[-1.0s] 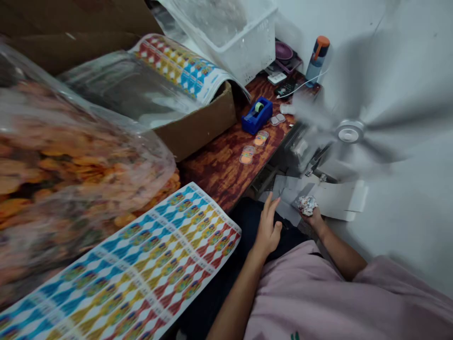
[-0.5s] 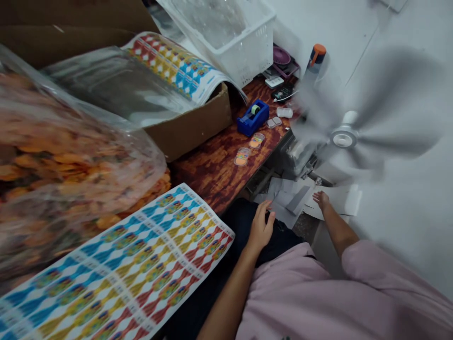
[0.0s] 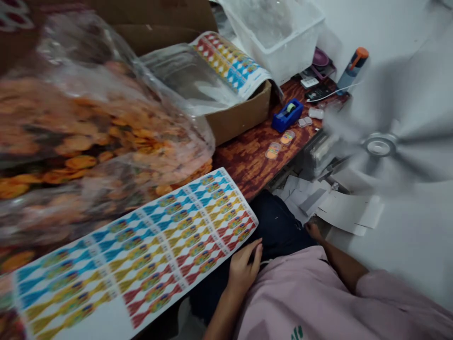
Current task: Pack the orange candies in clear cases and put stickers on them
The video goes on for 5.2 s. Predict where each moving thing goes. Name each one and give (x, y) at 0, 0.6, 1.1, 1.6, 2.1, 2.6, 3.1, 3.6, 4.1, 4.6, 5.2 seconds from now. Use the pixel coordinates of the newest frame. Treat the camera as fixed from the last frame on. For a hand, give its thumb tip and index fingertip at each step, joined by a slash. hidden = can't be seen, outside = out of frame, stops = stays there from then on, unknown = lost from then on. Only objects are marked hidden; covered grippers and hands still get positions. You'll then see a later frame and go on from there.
colorful sticker sheet: (145, 255) (79, 300) (152, 294) outside hidden hidden hidden hidden hidden outside (127, 226)
yellow candy-shaped sticker: hidden hidden hidden hidden outside (155, 225) (167, 230) (151, 276) hidden hidden (201, 229)
left hand: (259, 248)/(263, 242) (185, 287)/(195, 266) (172, 299)/(184, 279) (105, 311)/(120, 281) unknown
right hand: (305, 214)/(307, 213) (241, 221)/(246, 212) (284, 244)/(286, 239) (185, 197)/(193, 177) (115, 237)/(156, 205) (262, 208)/(283, 160) (274, 235)/(273, 170) (227, 225)/(214, 218) (209, 254)/(191, 274) unknown

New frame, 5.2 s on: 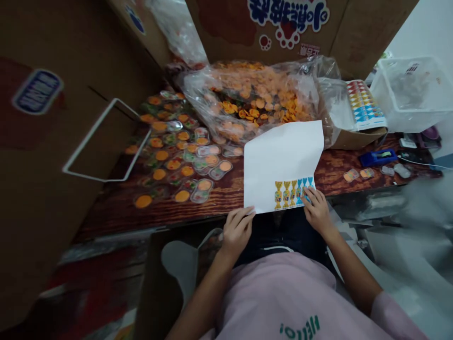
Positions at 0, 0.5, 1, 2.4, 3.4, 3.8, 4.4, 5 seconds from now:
colorful sticker sheet: (282, 168) (289, 160) (289, 155) stops
clear case with orange candy: (202, 189) (202, 189) (202, 189) (202, 189) (216, 191) (263, 192) (276, 190) (281, 196)
yellow candy-shaped sticker: (278, 195) (285, 182) (285, 182) (320, 184) (282, 207) (281, 202) (280, 196) (282, 196)
left hand: (251, 217)/(257, 217) (272, 206)/(279, 200) (280, 207)/(279, 194) (287, 212)/(282, 191) (224, 193)/(209, 185) (270, 199)/(265, 186) (282, 199)/(282, 187) (281, 199)/(283, 196)
right hand: (306, 206)/(297, 199) (285, 205)/(282, 194) (286, 196)/(284, 194) (322, 182)/(321, 182) (286, 202)/(302, 180) (288, 197)/(297, 180) (286, 195)/(303, 183) (284, 200)/(286, 192)

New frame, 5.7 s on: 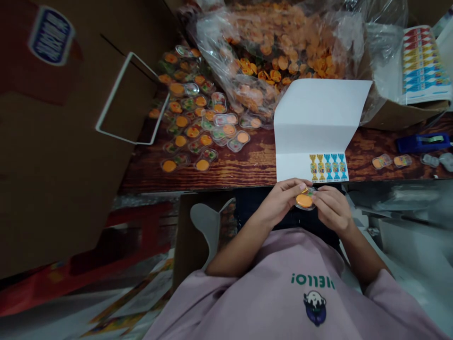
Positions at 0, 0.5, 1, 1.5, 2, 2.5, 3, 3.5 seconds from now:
clear case with orange candy: (306, 199) (299, 196) (297, 189) (300, 204) (304, 196) (295, 196) (295, 194) (299, 194)
yellow candy-shaped sticker: (306, 191) (299, 189) (299, 185) (304, 204) (307, 193) (299, 195) stops
left hand: (309, 187)/(307, 191) (304, 192)/(296, 183) (306, 195)/(294, 187) (310, 207)/(303, 206) (302, 197)/(306, 202) (302, 194)/(297, 202) (294, 186)/(294, 199) (303, 194)/(307, 195)
right hand: (310, 206)/(305, 207) (314, 211)/(304, 210) (321, 207)/(324, 198) (313, 199)/(303, 204) (308, 180)/(312, 183) (307, 200)/(301, 201) (305, 217)/(291, 209) (308, 206)/(299, 207)

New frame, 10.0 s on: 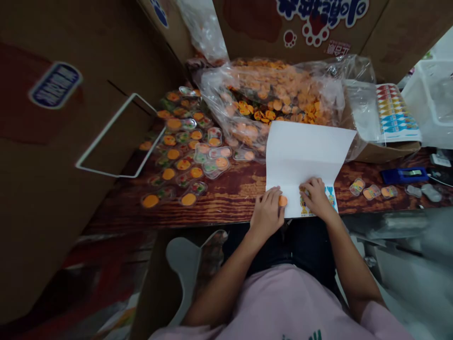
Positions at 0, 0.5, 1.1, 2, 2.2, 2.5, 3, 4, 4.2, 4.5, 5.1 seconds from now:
colorful sticker sheet: (304, 167) (296, 160) (284, 151) (294, 159) (298, 160) (301, 162) (304, 174) (311, 179) (312, 180) (314, 181) (316, 174)
clear case with orange candy: (282, 201) (282, 200) (283, 200) (298, 191) (297, 196) (292, 195) (286, 197) (262, 201) (259, 205) (254, 210) (307, 216)
left hand: (282, 205)/(283, 193) (283, 203)/(283, 191) (282, 203)/(283, 192) (296, 193)/(299, 185) (292, 194)/(299, 191) (288, 193)/(294, 195) (287, 190)/(291, 195) (273, 200)/(272, 201) (270, 205)/(270, 205) (265, 206)/(266, 208) (301, 212)/(308, 208)
right hand: (302, 192)/(299, 189) (300, 190)/(299, 189) (299, 196)/(296, 181) (307, 188)/(303, 190) (313, 189)/(309, 190) (323, 189)/(318, 190) (323, 190)/(318, 187) (337, 198)/(326, 195) (339, 201)/(329, 198) (339, 203)/(329, 200) (335, 207)/(324, 203)

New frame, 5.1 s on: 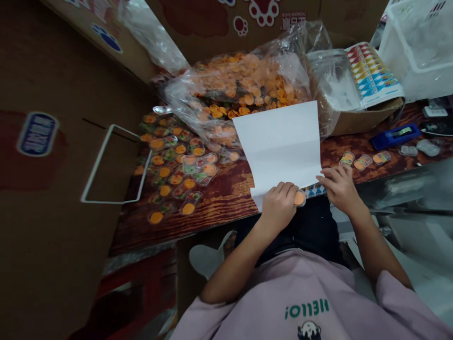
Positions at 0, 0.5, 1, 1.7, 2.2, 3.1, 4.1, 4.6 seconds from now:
clear case with orange candy: (299, 197) (293, 196) (284, 193) (287, 202) (286, 199) (273, 191) (232, 186) (279, 192)
left hand: (292, 195)/(299, 190) (285, 196)/(292, 194) (277, 193)/(284, 191) (281, 195)/(287, 193) (282, 193)/(287, 191) (268, 191)/(277, 187) (240, 178)/(237, 189) (275, 194)/(276, 179)
right hand: (324, 184)/(312, 181) (317, 185)/(307, 188) (321, 178)/(313, 176) (323, 182)/(314, 183) (310, 187)/(306, 188) (321, 172)/(323, 177) (314, 162)/(317, 167) (298, 175)/(295, 170)

